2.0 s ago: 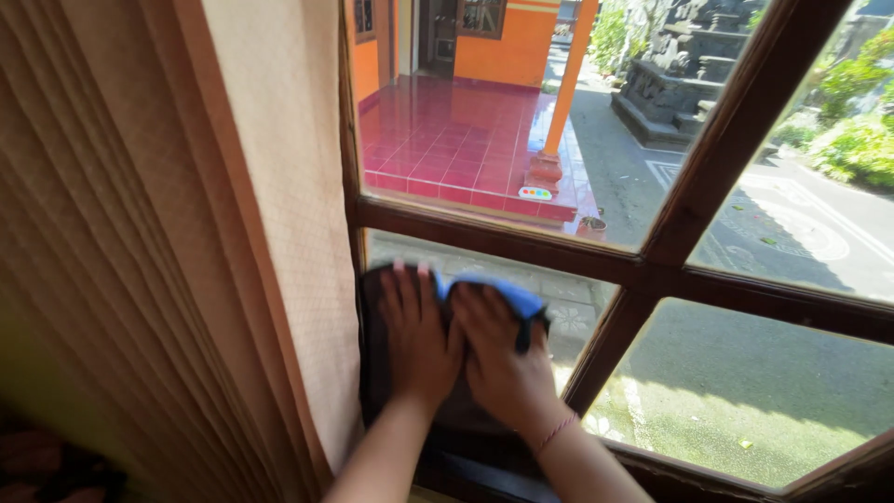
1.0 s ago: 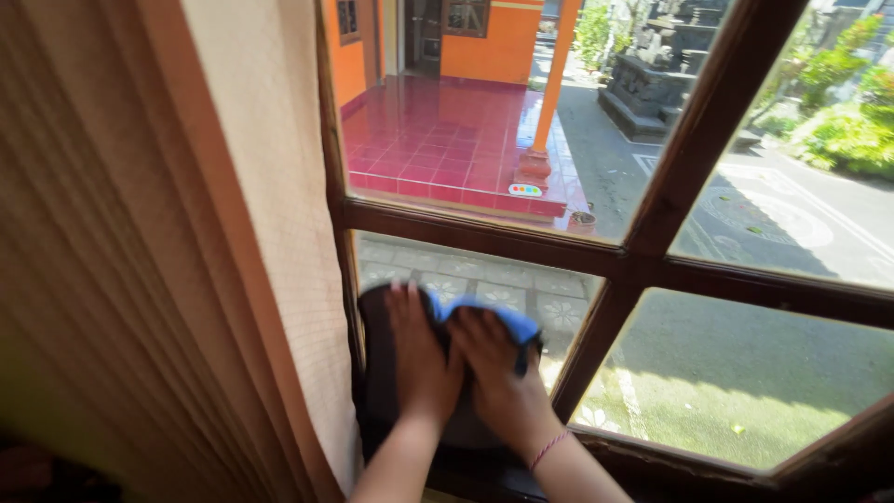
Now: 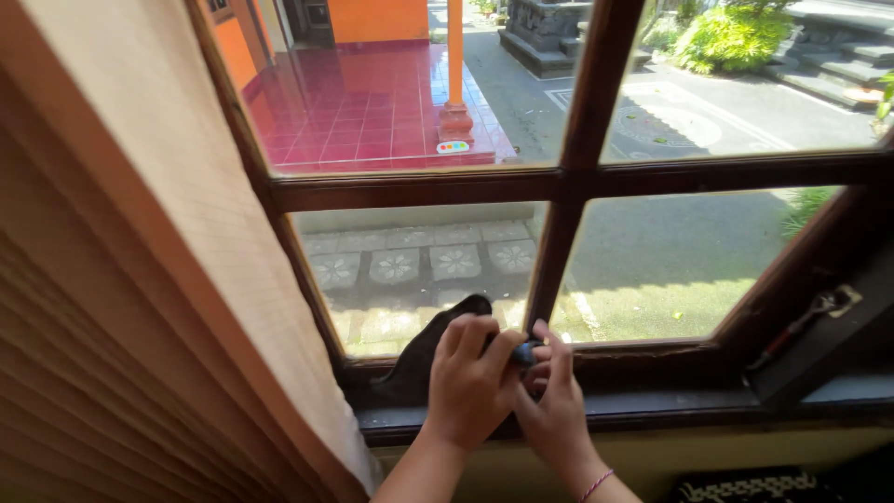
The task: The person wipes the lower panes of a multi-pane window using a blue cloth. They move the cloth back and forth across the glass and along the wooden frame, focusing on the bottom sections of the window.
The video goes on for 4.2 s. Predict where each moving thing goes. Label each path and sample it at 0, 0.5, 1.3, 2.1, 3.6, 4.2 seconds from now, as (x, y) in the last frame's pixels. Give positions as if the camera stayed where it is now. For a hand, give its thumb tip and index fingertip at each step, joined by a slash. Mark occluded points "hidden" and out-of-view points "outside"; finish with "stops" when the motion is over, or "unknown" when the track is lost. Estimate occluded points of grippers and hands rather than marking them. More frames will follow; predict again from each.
blue and dark grey cloth: (440, 349) (633, 306) (643, 360) (609, 372) (661, 273) (624, 370)
left hand: (515, 359)/(522, 337) (610, 277)/(631, 246) (616, 378)/(603, 332) (622, 395)/(600, 342) (650, 278)/(637, 220) (626, 396)/(628, 340)
right hand: (508, 382)/(537, 328) (697, 298)/(710, 256) (674, 390)/(672, 331) (610, 404)/(632, 348) (663, 295)/(698, 225) (632, 418)/(633, 359)

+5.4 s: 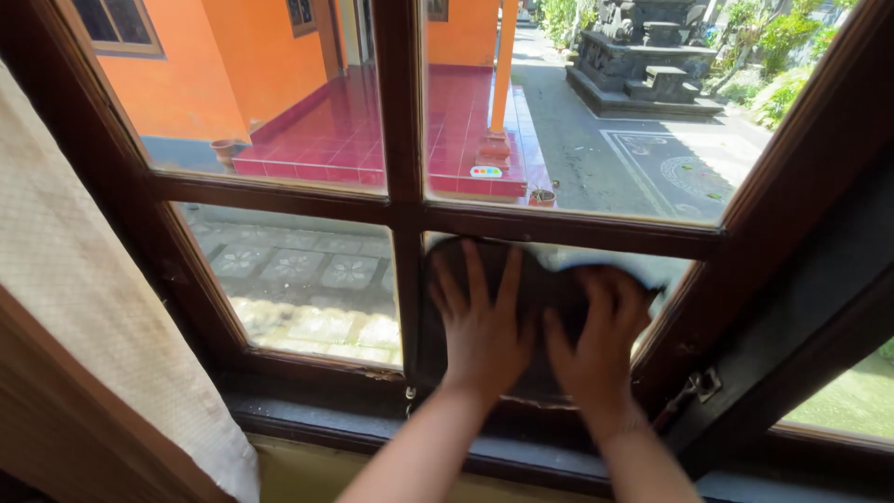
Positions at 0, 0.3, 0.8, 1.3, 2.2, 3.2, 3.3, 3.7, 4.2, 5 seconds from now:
blue and dark grey cloth: (535, 313) (530, 348) (506, 399) (519, 371) (517, 365) (526, 378) (513, 411) (532, 345) (513, 403) (529, 349)
left hand: (535, 318)/(515, 250) (523, 354)/(526, 295) (506, 421)/(484, 361) (516, 379)/(510, 319) (496, 381)/(511, 322) (490, 392)/(515, 335) (481, 430)/(501, 375) (515, 340)/(500, 280) (494, 418)/(482, 357) (511, 359)/(498, 298)
right hand: (550, 320)/(582, 274) (546, 362)/(568, 313) (515, 431)/(542, 380) (527, 387)/(550, 339) (522, 366)/(534, 329) (537, 393)/(549, 339) (531, 434)/(539, 382) (545, 358)/(589, 295) (535, 445)/(546, 382) (549, 358)/(567, 309)

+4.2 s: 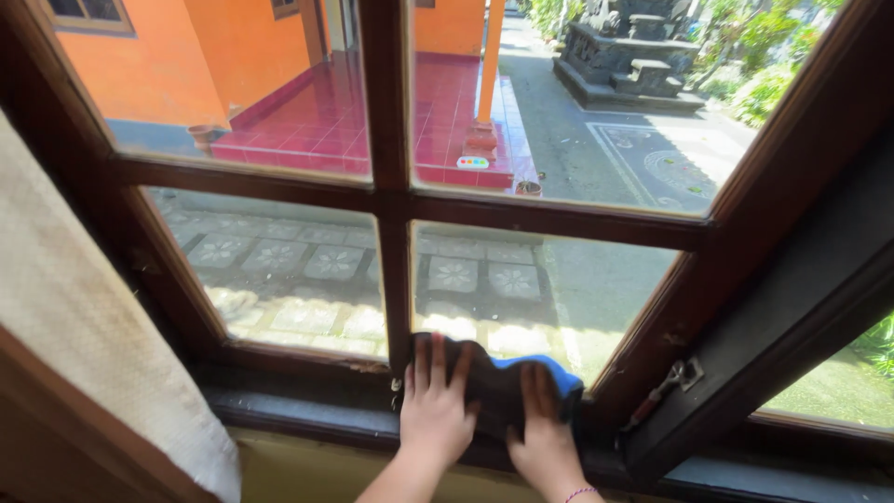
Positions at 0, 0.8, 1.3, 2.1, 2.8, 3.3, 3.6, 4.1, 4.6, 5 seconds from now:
blue and dark grey cloth: (494, 390) (512, 336) (493, 388) (479, 406) (502, 350) (498, 361) (516, 304) (480, 405) (505, 314) (479, 400)
left hand: (475, 405)/(464, 344) (493, 346)/(481, 285) (484, 395)/(465, 341) (465, 442)/(445, 379) (497, 368)/(502, 318) (492, 363)/(494, 316) (511, 309)/(523, 259) (470, 436)/(462, 381) (500, 322)/(506, 263) (464, 438)/(460, 379)
right hand: (515, 431)/(527, 369) (531, 345)/(550, 296) (514, 413)/(524, 376) (499, 455)/(520, 395) (515, 370)/(519, 318) (502, 383)/(521, 342) (521, 301)/(545, 255) (494, 433)/(513, 386) (518, 326)/(526, 273) (488, 439)/(505, 389)

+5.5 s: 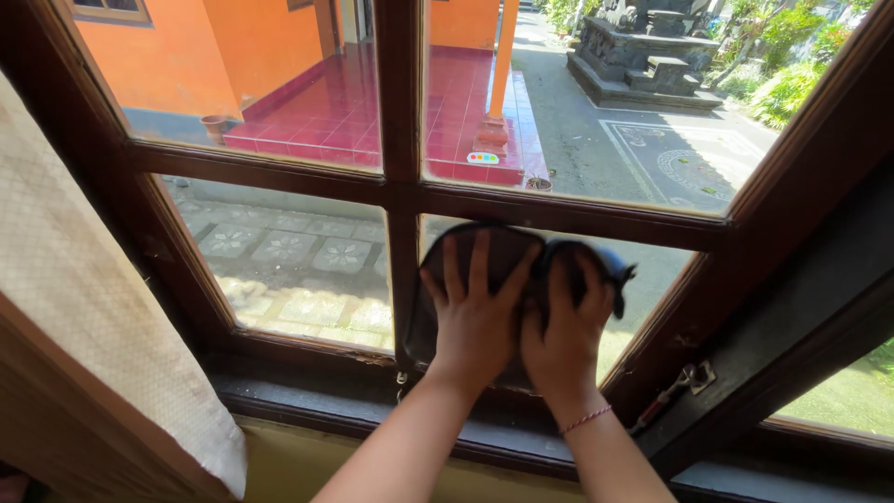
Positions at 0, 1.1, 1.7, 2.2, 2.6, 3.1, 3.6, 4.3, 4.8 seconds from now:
blue and dark grey cloth: (517, 305) (535, 305) (529, 406) (486, 402) (482, 326) (553, 311) (546, 365) (517, 342) (494, 324)
left hand: (529, 310)/(536, 253) (527, 288)/(527, 236) (530, 431)/(531, 373) (469, 421)/(451, 364) (444, 333)/(441, 278) (536, 298)/(500, 239) (541, 383)/(547, 336) (520, 347)/(513, 291) (485, 332)/(476, 274)
right hand: (529, 309)/(551, 262) (557, 319)/(544, 252) (546, 437)/(549, 384) (484, 439)/(489, 380) (459, 331)/(466, 276) (568, 319)/(590, 257) (554, 385)/(578, 336) (525, 348)/(541, 298) (505, 337)/(506, 292)

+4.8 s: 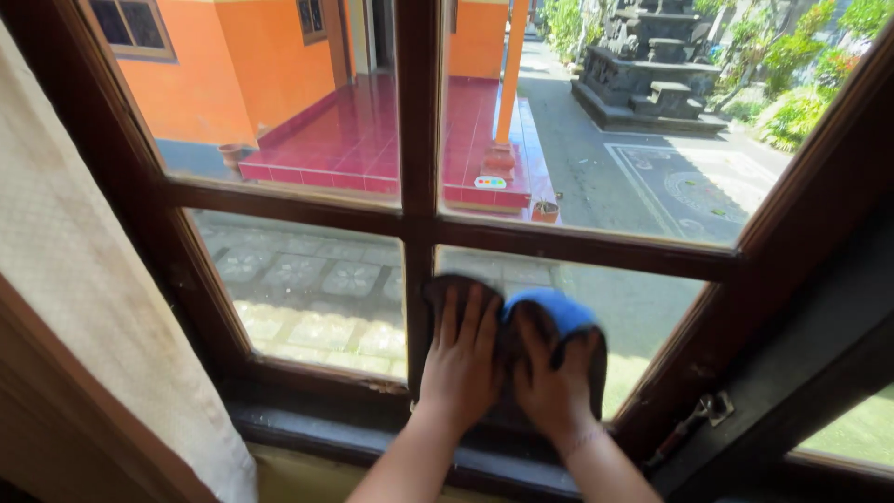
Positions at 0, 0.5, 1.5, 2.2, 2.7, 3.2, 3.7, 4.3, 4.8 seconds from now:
blue and dark grey cloth: (511, 352) (490, 428) (589, 379) (533, 433) (504, 346) (616, 349) (514, 334) (597, 345) (587, 346)
left hand: (503, 359)/(493, 302) (463, 449)/(452, 392) (605, 382)/(627, 336) (504, 459)/(504, 406) (485, 350)/(467, 294) (619, 354)/(626, 292) (482, 330)/(487, 270) (582, 349)/(573, 284) (568, 345)/(594, 290)
right hand: (522, 365)/(523, 320) (490, 458)/(498, 418) (594, 403)/(620, 354) (507, 462)/(524, 411) (491, 350)/(491, 292) (618, 349)/(649, 293) (492, 343)/(519, 282) (600, 358)/(603, 297) (581, 349)/(637, 299)

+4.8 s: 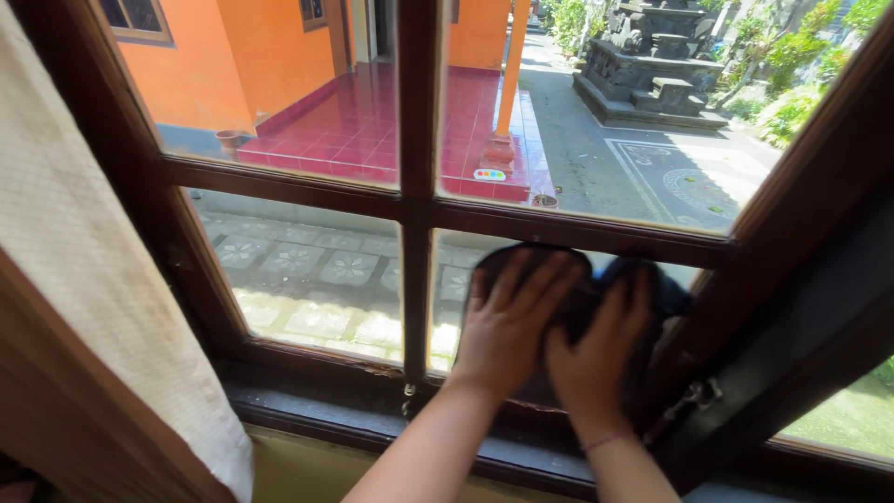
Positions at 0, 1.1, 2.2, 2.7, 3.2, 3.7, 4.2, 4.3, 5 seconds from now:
blue and dark grey cloth: (567, 324) (604, 343) (580, 381) (507, 381) (491, 391) (556, 418) (477, 401) (477, 404) (517, 410)
left hand: (549, 324)/(573, 269) (597, 356)/(617, 301) (573, 391)/(583, 349) (455, 397)/(466, 356) (476, 423)/(468, 378) (523, 449)/(533, 394) (437, 423)/(426, 374) (435, 429)/(424, 381) (510, 415)/(482, 362)
right hand: (562, 328)/(616, 277) (601, 348)/(639, 297) (583, 405)/(605, 349) (481, 399)/(481, 348) (497, 411)/(502, 397) (572, 458)/(568, 394) (452, 425)/(451, 380) (445, 432)/(450, 383) (546, 411)/(544, 377)

